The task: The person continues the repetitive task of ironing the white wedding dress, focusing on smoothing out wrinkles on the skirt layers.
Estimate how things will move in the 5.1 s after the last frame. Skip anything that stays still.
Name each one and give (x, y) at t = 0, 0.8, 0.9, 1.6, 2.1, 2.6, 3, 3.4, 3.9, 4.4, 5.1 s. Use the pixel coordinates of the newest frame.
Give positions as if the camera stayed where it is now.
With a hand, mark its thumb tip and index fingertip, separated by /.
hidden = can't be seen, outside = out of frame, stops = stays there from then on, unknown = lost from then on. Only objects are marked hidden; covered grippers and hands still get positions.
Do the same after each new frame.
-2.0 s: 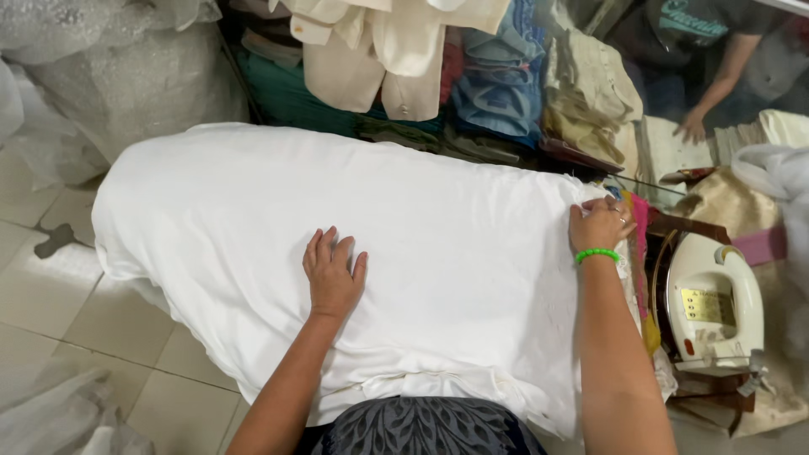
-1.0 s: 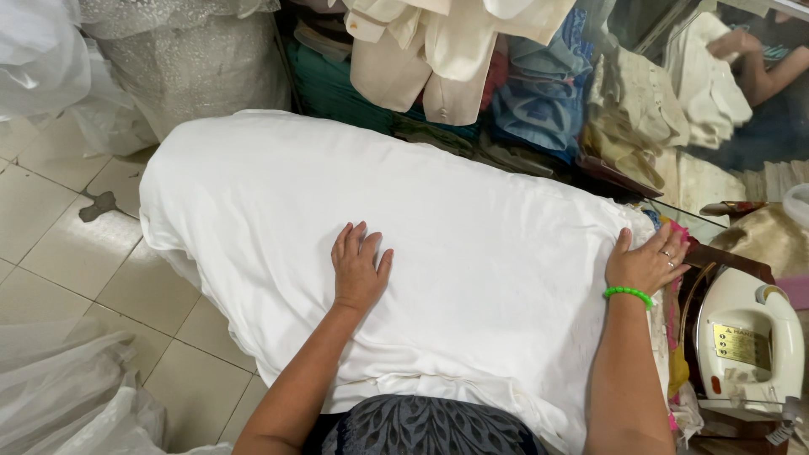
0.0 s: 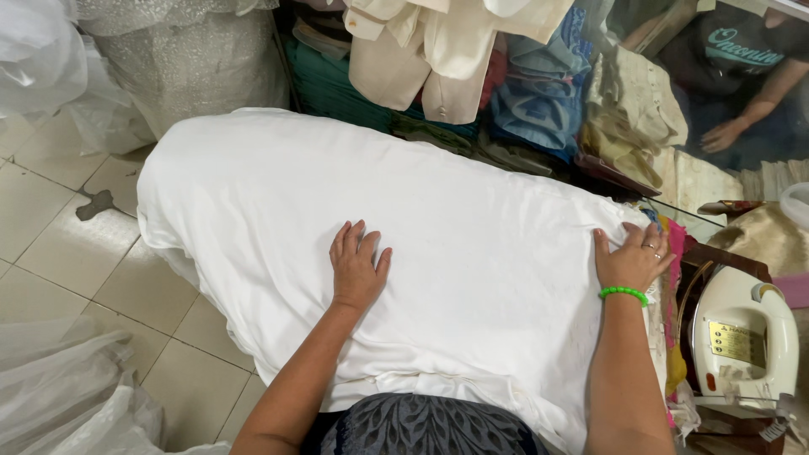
white wedding dress: (398, 263) (396, 262) (391, 259) (368, 264) (325, 243) (335, 268) (326, 263) (331, 266) (373, 244) (408, 258) (379, 258)
left hand: (388, 256)/(378, 243) (278, 263)/(223, 269) (274, 271)/(223, 287) (218, 272)/(224, 270) (74, 196)/(84, 185) (354, 359)/(337, 298) (472, 366)/(470, 342) (448, 413)/(473, 375) outside/(502, 428) outside/(532, 417) (488, 420)/(528, 387)
right hand: (599, 234)/(628, 228) (591, 231)/(634, 234) (572, 231)/(612, 227) (556, 226)/(586, 231) (651, 150)/(613, 129) unknown

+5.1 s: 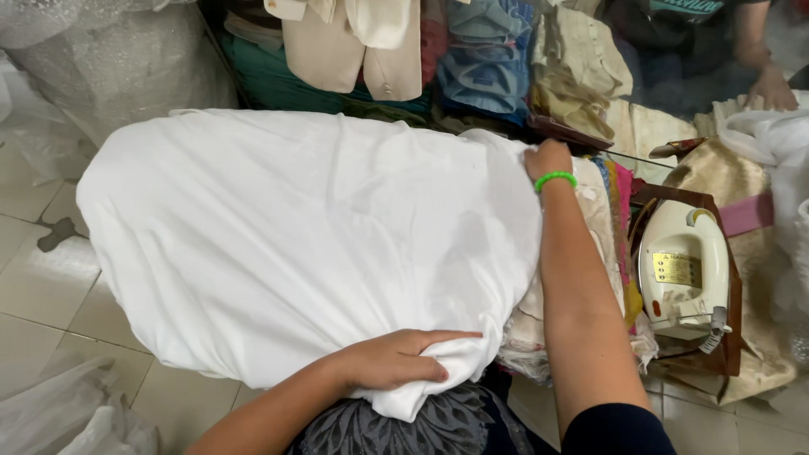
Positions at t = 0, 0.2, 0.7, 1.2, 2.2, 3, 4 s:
white wedding dress: (322, 240) (327, 239) (333, 244) (332, 242) (336, 237) (333, 241) (349, 238)
left hand: (441, 379)/(482, 343) (448, 381)/(488, 326) (437, 413)/(484, 367) (446, 406)/(478, 370) (474, 350)/(505, 303) (454, 318)/(477, 285) (158, 191)/(125, 185)
right hand: (526, 151)/(540, 161) (585, 142)/(582, 106) (614, 142)/(622, 136) (568, 202)/(582, 172) (482, 389)/(496, 363) outside/(519, 454) (535, 356)/(537, 333)

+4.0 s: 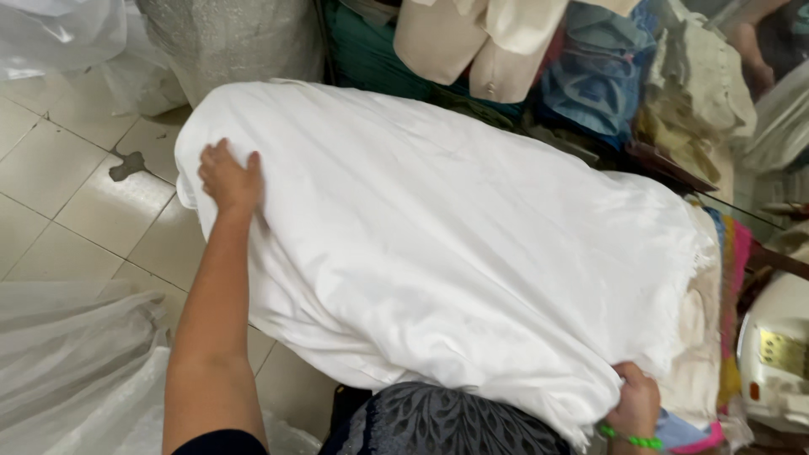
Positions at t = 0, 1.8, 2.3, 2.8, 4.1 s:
white wedding dress: (436, 240) (445, 255) (460, 247) (448, 253) (406, 252)
left hand: (260, 156)/(229, 144) (168, 168)/(164, 189) (266, 241)/(272, 250) (214, 336)/(216, 337) (458, 332)/(475, 327)

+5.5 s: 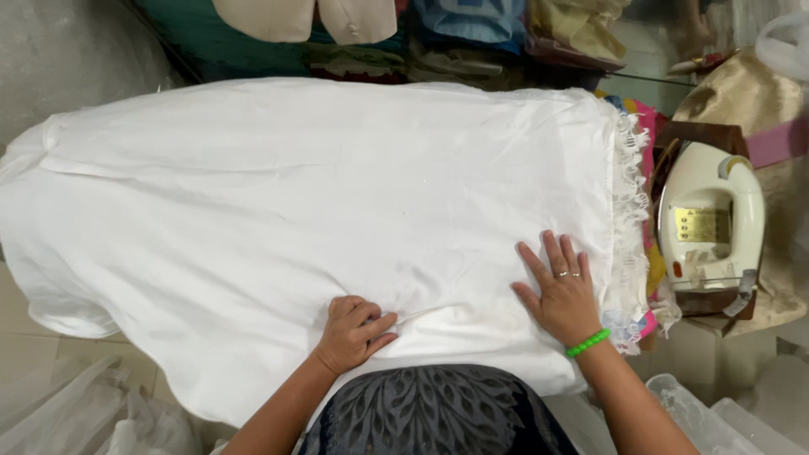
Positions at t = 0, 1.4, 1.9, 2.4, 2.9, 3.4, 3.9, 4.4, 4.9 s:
white wedding dress: (322, 234) (334, 221) stops
spray bottle with yellow trigger: hidden hidden (734, 31) (610, 364) (630, 372) (490, 220) (284, 170) (357, 114) (514, 160)
left hand: (398, 341)/(399, 325) (458, 226)/(455, 177) (441, 207)/(423, 157) (388, 199)/(370, 152) (379, 200)/(357, 152) (169, 229)/(130, 193) (162, 241)/(127, 228) (157, 242)/(125, 226) (216, 176)/(178, 157)

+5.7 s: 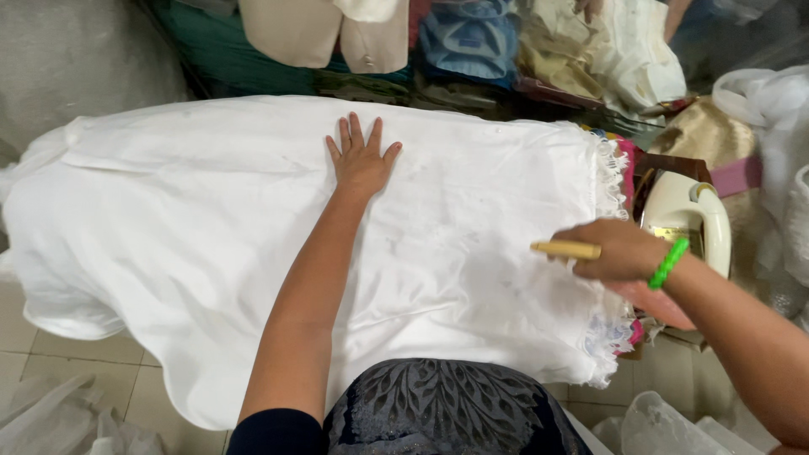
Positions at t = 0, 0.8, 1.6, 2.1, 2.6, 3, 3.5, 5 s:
spray bottle with yellow trigger: (632, 288) (720, 238) outside hidden hidden hidden hidden hidden
cream clothes iron: (685, 225) (685, 225) (685, 225) (685, 225) (685, 225) (685, 225) (676, 231) (539, 218)
left hand: (398, 148)/(376, 125) (370, 128)/(356, 109) (292, 112)/(315, 91) (299, 115)/(327, 97) (338, 113)/(346, 104) (348, 119)/(354, 110) (462, 275)/(463, 236) (466, 311)/(470, 305)
right hand: (579, 270)/(555, 263) (659, 239)/(650, 240) (679, 17)/(660, 2) unknown

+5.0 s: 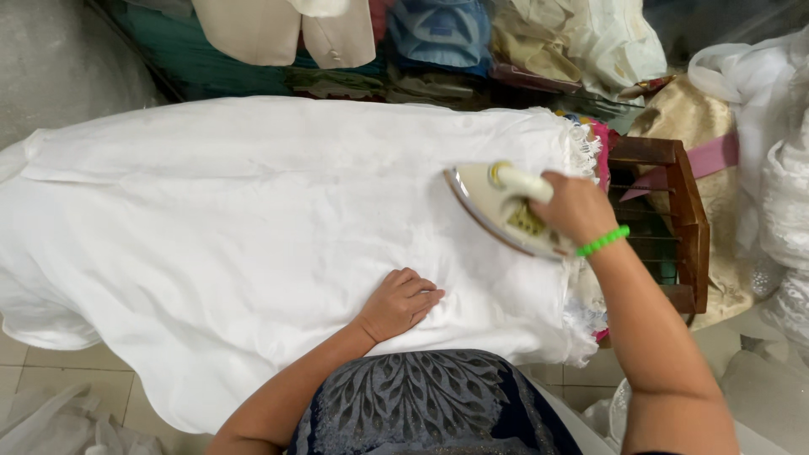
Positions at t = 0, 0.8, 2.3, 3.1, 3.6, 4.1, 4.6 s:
cream clothes iron: (512, 210) (490, 266) (485, 284) (567, 191) (543, 208) (501, 216) (451, 179)
left hand: (438, 307)/(443, 302) (393, 311)/(393, 308) (390, 308)/(389, 307) stops
right hand: (529, 216)/(541, 192) (519, 273)/(519, 250) (510, 301)/(504, 271) (583, 194)/(588, 187) (562, 213)/(570, 191) (507, 234)/(514, 206) (460, 178)/(462, 151)

